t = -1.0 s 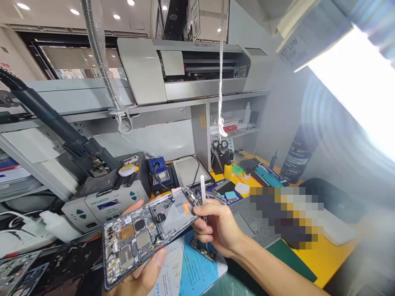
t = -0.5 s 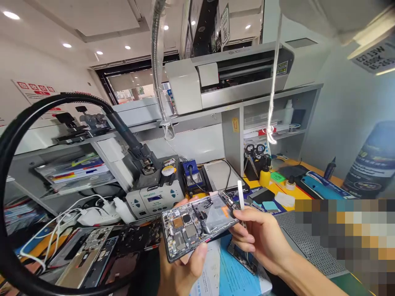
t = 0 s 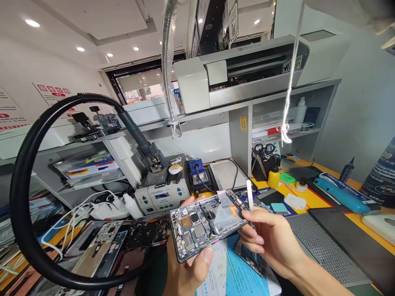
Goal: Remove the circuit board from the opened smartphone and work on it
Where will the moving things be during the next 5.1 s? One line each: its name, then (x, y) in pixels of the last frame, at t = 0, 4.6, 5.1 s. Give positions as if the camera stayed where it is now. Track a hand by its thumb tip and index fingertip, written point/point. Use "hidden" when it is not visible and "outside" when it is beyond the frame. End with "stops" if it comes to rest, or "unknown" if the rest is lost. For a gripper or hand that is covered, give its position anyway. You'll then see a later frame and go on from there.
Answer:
opened smartphone: (207, 224) (215, 261) (218, 260)
metal tweezers: (251, 206) (264, 295) (265, 292)
right hand: (242, 213)/(252, 226) (244, 257)/(226, 239) (248, 263)/(225, 238)

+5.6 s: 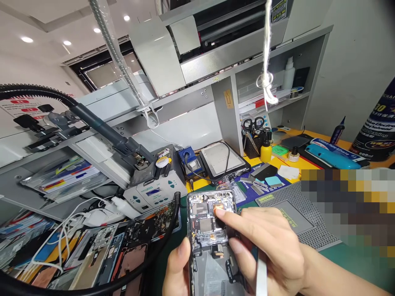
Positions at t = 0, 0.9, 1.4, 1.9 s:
metal tweezers: (261, 273) (262, 274) (267, 270) (281, 263)
left hand: (192, 229)/(208, 219) (185, 232)/(195, 216) unknown
right hand: (240, 244)/(219, 213) (240, 247)/(218, 219) (240, 242)/(231, 228) (247, 225)/(245, 226)

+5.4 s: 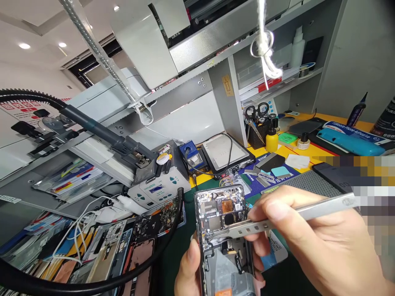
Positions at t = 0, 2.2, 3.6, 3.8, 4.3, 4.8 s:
opened smartphone: (225, 245) (229, 245) (226, 242) (226, 243) (230, 239) (228, 242)
metal tweezers: (284, 216) (288, 224) (260, 188) (261, 188) (264, 186) (261, 189)
left hand: (196, 241)/(240, 228) (217, 241)/(252, 237) (230, 250)/(229, 214) (234, 258)/(236, 221) (223, 270)/(231, 213) (232, 258)/(232, 221)
right hand: (261, 205)/(256, 229) (261, 206)/(265, 232) (244, 194)/(239, 197) (244, 193)/(241, 200) (245, 188)/(245, 198) (246, 190)/(248, 205)

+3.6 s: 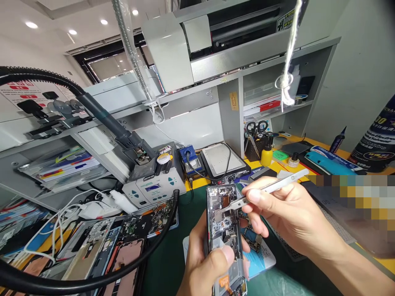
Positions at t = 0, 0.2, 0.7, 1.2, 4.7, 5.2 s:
metal tweezers: (262, 192) (264, 192) (265, 191) (262, 192) (285, 187) (292, 176)
left hand: (230, 246)/(228, 216) (235, 253)/(234, 222) (219, 269)/(228, 217) (232, 254)/(231, 223) unknown
right hand: (248, 195)/(242, 199) (248, 195)/(245, 201) (249, 190)/(248, 200) (250, 192)/(250, 206) (269, 185)/(263, 191) (276, 170)/(269, 181)

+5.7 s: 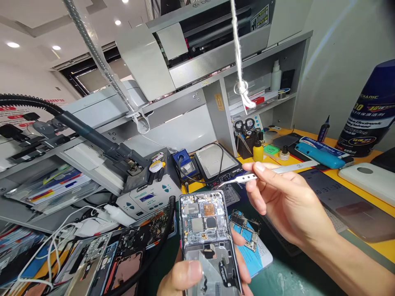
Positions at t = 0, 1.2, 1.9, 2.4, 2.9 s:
opened smartphone: (207, 247) (183, 237) (188, 254) (201, 295) (204, 220)
metal tweezers: (267, 173) (242, 166) (273, 220) (251, 223) (266, 226)
left hand: (195, 265)/(232, 243) (166, 215)/(193, 205) (173, 224)/(205, 222) (185, 240)/(230, 249) (195, 225)/(201, 211)
right hand: (255, 163)/(244, 172) (229, 171)/(232, 183) (261, 194)/(257, 219) (231, 233)/(263, 251) (245, 216)/(259, 236)

